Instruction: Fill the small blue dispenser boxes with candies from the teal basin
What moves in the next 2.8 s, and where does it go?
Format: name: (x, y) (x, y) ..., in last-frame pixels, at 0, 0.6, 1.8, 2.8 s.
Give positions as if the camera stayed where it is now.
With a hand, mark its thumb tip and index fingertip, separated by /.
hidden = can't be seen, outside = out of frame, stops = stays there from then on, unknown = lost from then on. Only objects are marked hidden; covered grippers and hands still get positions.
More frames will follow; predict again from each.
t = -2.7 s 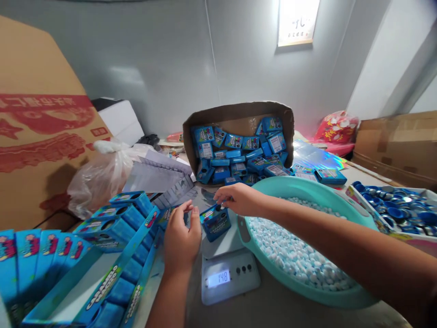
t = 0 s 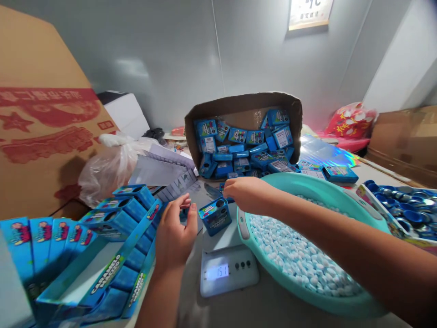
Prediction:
right hand: (238, 197)/(227, 202) (266, 226)/(262, 221) (245, 198)/(242, 201) (222, 201)/(216, 203)

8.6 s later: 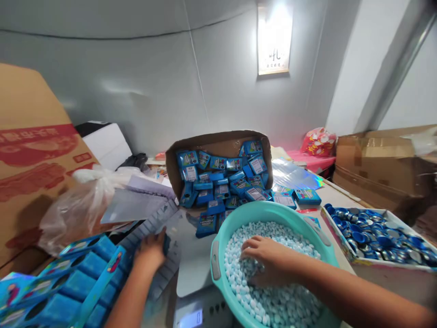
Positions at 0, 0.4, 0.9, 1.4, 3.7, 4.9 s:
small blue dispenser box: (165, 242) (189, 240) (228, 236) (244, 241) (232, 236) (233, 237)
right hand: (255, 286)/(240, 263) (263, 270)/(253, 262) (254, 247)/(250, 241) (256, 245)/(248, 235) (265, 249)/(267, 235) (260, 249)/(280, 254)

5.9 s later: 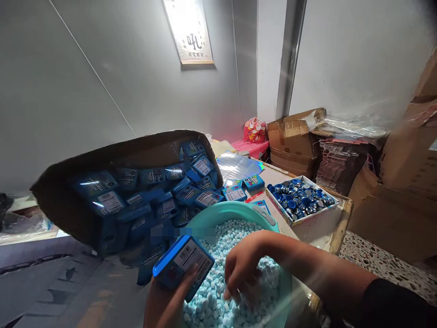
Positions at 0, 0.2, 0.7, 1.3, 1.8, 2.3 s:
right hand: (225, 299)/(239, 296) (224, 309)/(234, 301) (216, 275)/(219, 275) (219, 248)/(219, 241) (212, 239)/(216, 231) (210, 247)/(211, 241)

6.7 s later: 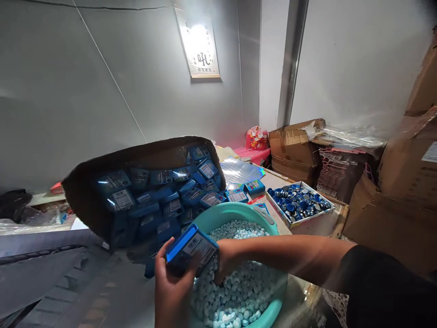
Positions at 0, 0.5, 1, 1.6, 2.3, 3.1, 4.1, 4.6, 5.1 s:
small blue dispenser box: (192, 251) (199, 251) (206, 249) (186, 250) (191, 253) (218, 229) (213, 232) stops
handful of blue-white candies: hidden hidden hidden (212, 242) (215, 227) (219, 192) (220, 196) stops
left hand: (199, 247)/(172, 237) (198, 245)/(183, 241) (196, 246)/(198, 237) (200, 247)/(188, 239) (200, 250)/(186, 238) (222, 233)/(221, 219) (223, 220)/(223, 215) (225, 221)/(226, 219) (226, 223)/(227, 218)
right hand: (220, 288)/(216, 275) (216, 280)/(209, 268) (212, 275)/(209, 261) (207, 262)/(207, 251) (207, 241)/(209, 232) (209, 190)/(213, 188) (209, 194)/(213, 194) stops

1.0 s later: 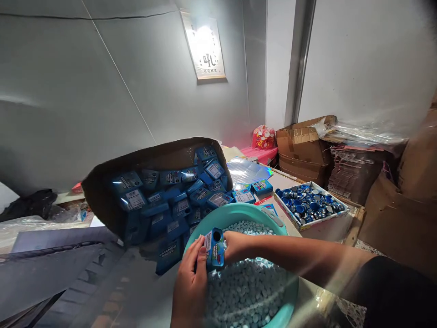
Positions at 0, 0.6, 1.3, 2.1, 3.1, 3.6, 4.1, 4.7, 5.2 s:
small blue dispenser box: (214, 250) (193, 251) (198, 253) (225, 230) (220, 233) (221, 234) stops
handful of blue-white candies: hidden (219, 243) (222, 228) (226, 193) (226, 197) stops
left hand: (204, 247)/(205, 237) (207, 248)/(196, 240) (207, 251)/(194, 238) (229, 234)/(228, 220) (230, 221)/(229, 216) (232, 222)/(233, 220) stops
right hand: (219, 276)/(217, 262) (214, 263)/(214, 252) (214, 242)/(216, 233) (215, 191)/(220, 189) (216, 195)/(220, 194) stops

